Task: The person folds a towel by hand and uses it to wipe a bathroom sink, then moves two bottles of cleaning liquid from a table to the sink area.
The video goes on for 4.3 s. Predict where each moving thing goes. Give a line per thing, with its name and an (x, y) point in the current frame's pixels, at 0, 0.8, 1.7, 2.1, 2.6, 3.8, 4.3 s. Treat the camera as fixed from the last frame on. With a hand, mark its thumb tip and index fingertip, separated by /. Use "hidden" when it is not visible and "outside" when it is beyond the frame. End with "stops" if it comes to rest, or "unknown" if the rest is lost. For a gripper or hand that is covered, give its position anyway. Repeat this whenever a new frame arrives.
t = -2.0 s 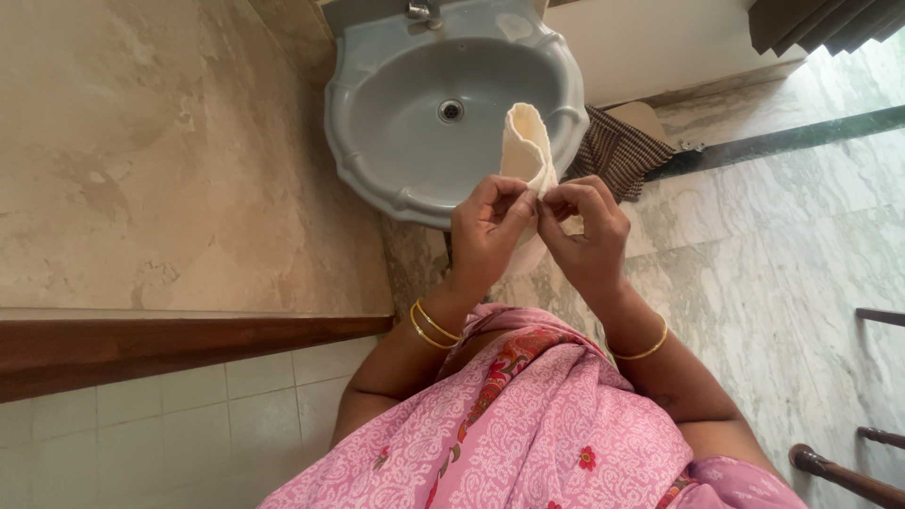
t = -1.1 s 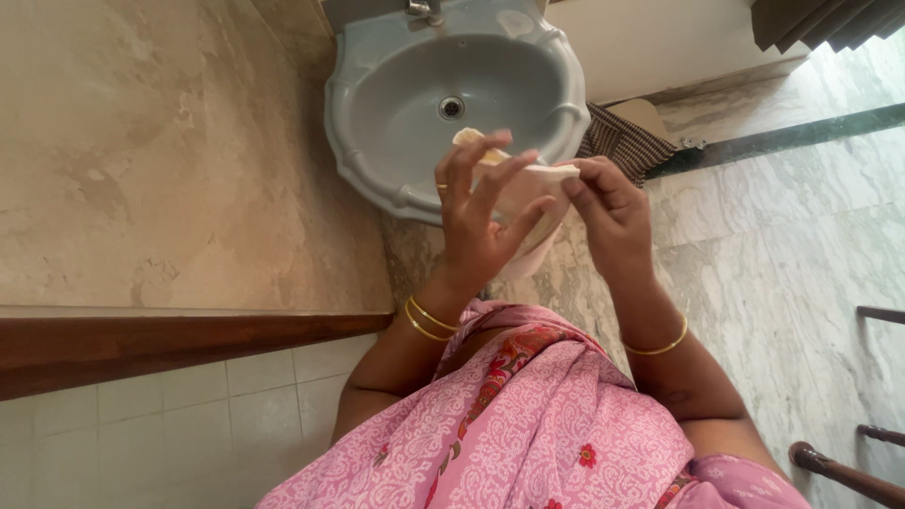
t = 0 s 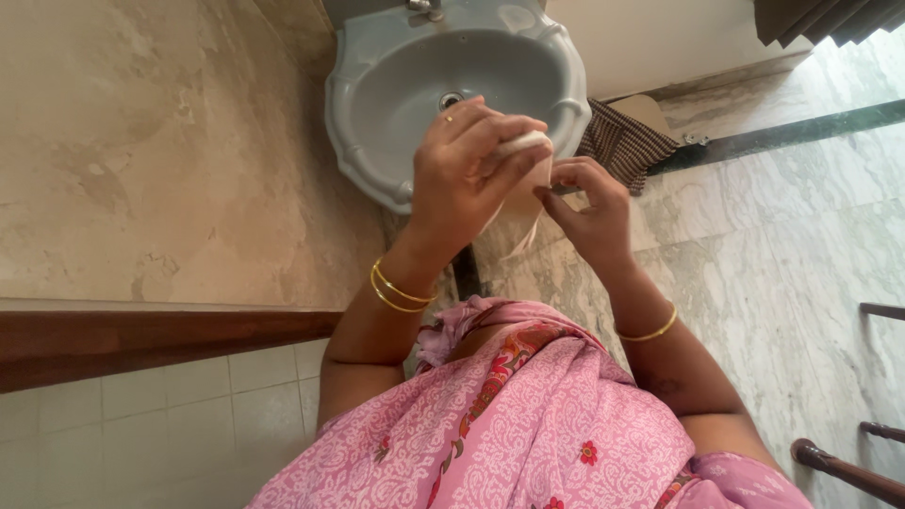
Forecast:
cream hand towel: (523, 195) (374, 193) (351, 196) (383, 183) (452, 180) (524, 207) (525, 203)
left hand: (541, 151)/(533, 126) (277, 103)/(254, 87) (150, 155)/(133, 143) (153, 170)/(134, 169) (182, 213)/(180, 208) (525, 181)/(513, 166) (532, 192)/(524, 172)
right hand: (538, 190)/(547, 175) (520, 230)/(521, 220) (583, 171)/(569, 165) (613, 143)/(621, 124) (720, 115)/(720, 115) (534, 195)/(533, 184) (544, 187)/(542, 181)

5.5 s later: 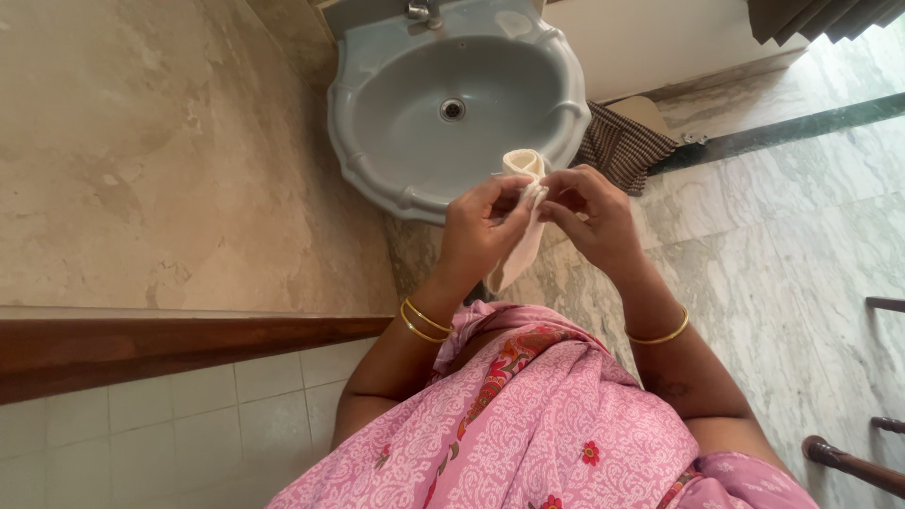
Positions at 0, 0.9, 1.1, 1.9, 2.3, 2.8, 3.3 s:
cream hand towel: (523, 216) (527, 214) (531, 209) (515, 224) (525, 190) (511, 194) (451, 221)
left hand: (527, 199)/(529, 181) (524, 204)/(528, 188) (543, 219)/(537, 193) (484, 197)/(475, 177) (425, 188)/(401, 171) (403, 180)/(378, 163) (338, 179)/(340, 170)
right hand: (542, 207)/(547, 186) (537, 217)/(548, 197) (539, 211)/(553, 189) (545, 220)/(544, 209) (612, 172)/(616, 161) (628, 153)/(633, 143) (511, 206)/(500, 198)

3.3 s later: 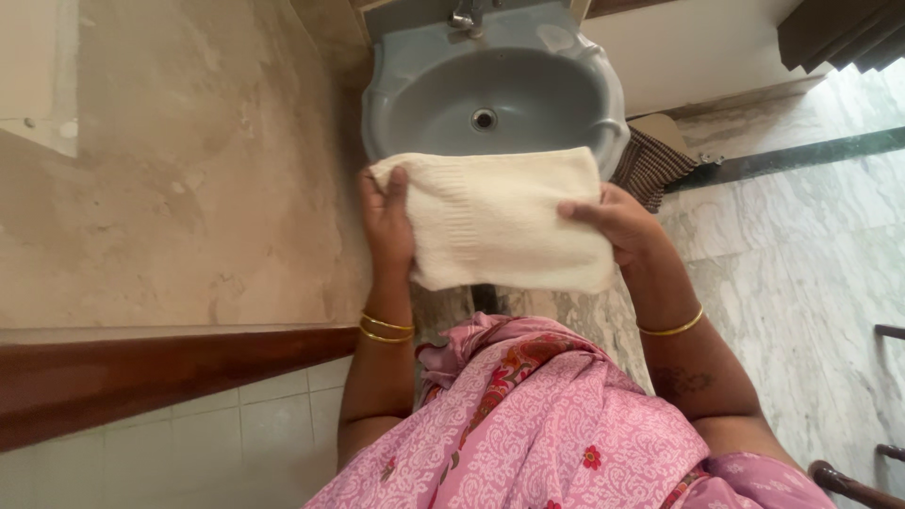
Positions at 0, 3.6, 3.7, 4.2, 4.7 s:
cream hand towel: (502, 219) outside outside outside outside
left hand: (396, 171)/(396, 163) outside outside outside outside

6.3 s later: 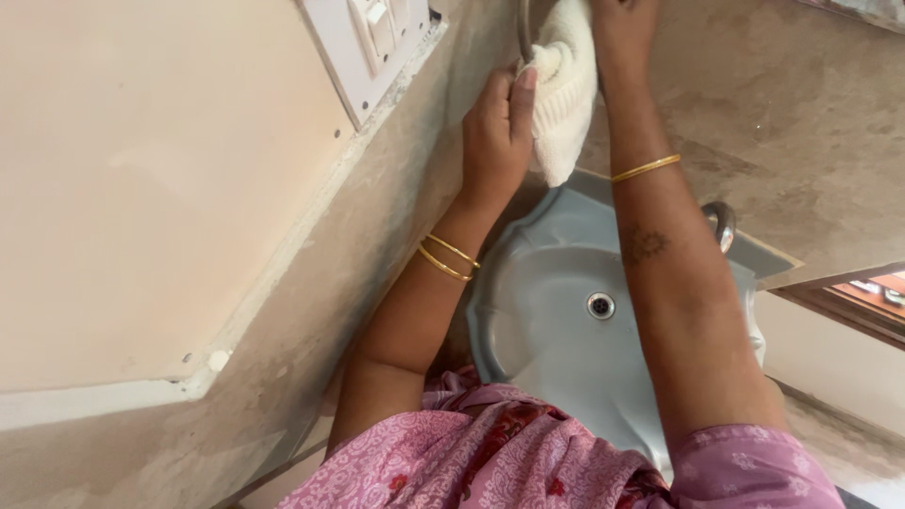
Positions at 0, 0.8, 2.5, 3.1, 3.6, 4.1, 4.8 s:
cream hand towel: (563, 91) (566, 90) (539, 73) (521, 99) (543, 81) (561, 85) (563, 85)
left hand: (529, 76)/(530, 79) (570, 85)/(546, 48) (515, 47)/(494, 61) (521, 35)/(492, 34) (542, 97)/(534, 73) (553, 103)/(541, 85) (572, 94)/(544, 80)
right hand: outside (597, 10)/(586, 18) unknown

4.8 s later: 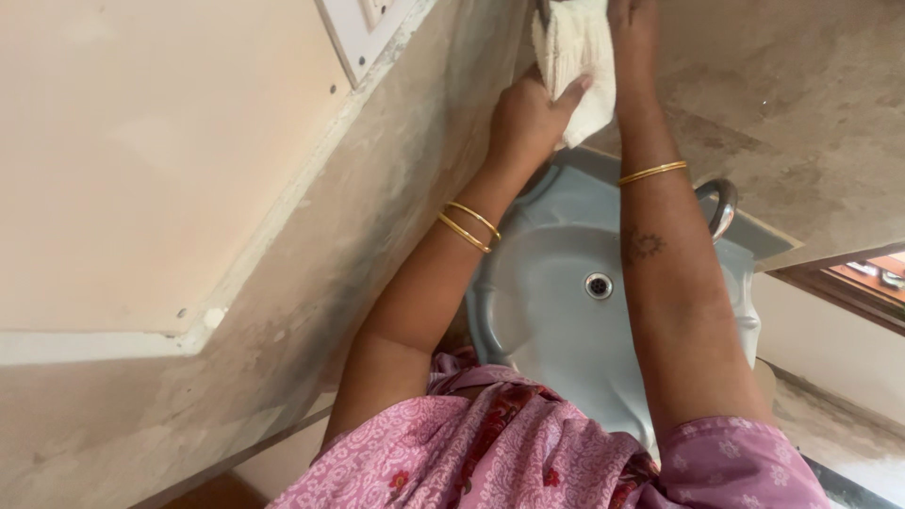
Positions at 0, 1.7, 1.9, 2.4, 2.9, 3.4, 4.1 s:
cream hand towel: (578, 65) (570, 58) (554, 50) (537, 65) (521, 56) (556, 44) (570, 53)
left hand: (589, 74)/(559, 59) (548, 44)/(539, 24) (519, 60)/(521, 25) (510, 83)/(508, 49) (551, 87)/outside (536, 75)/(518, 30) (572, 91)/(552, 96)
right hand: outside/(619, 7) outside outside (550, 10)/outside (530, 18)/outside outside outside

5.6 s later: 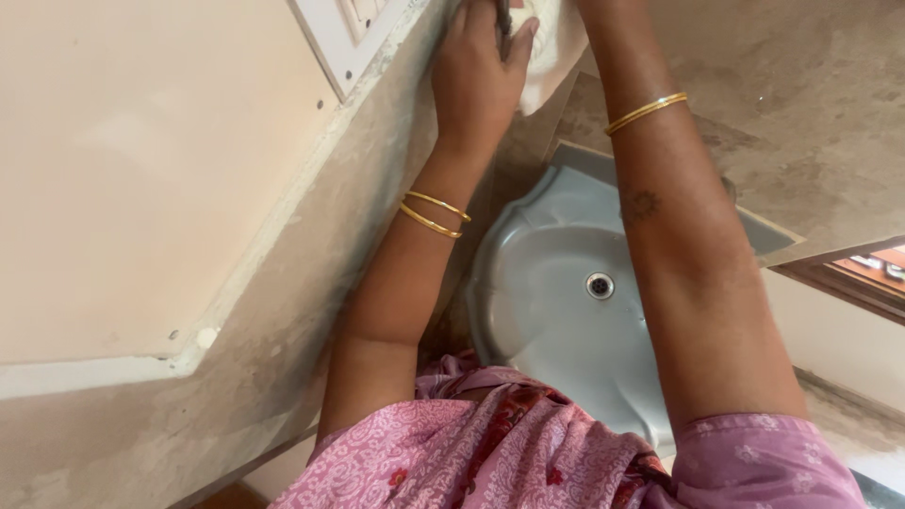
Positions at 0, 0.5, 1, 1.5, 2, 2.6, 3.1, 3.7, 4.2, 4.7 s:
cream hand towel: (549, 45) (542, 70) (534, 64) (504, 114) (524, 189) hidden hidden hidden hidden hidden
left hand: (537, 25)/(510, 9) (539, 52)/(527, 37) (525, 104)/(503, 89) (508, 179)/(460, 133) (520, 205)/(498, 165) (492, 447)/(503, 396) outside outside outside outside

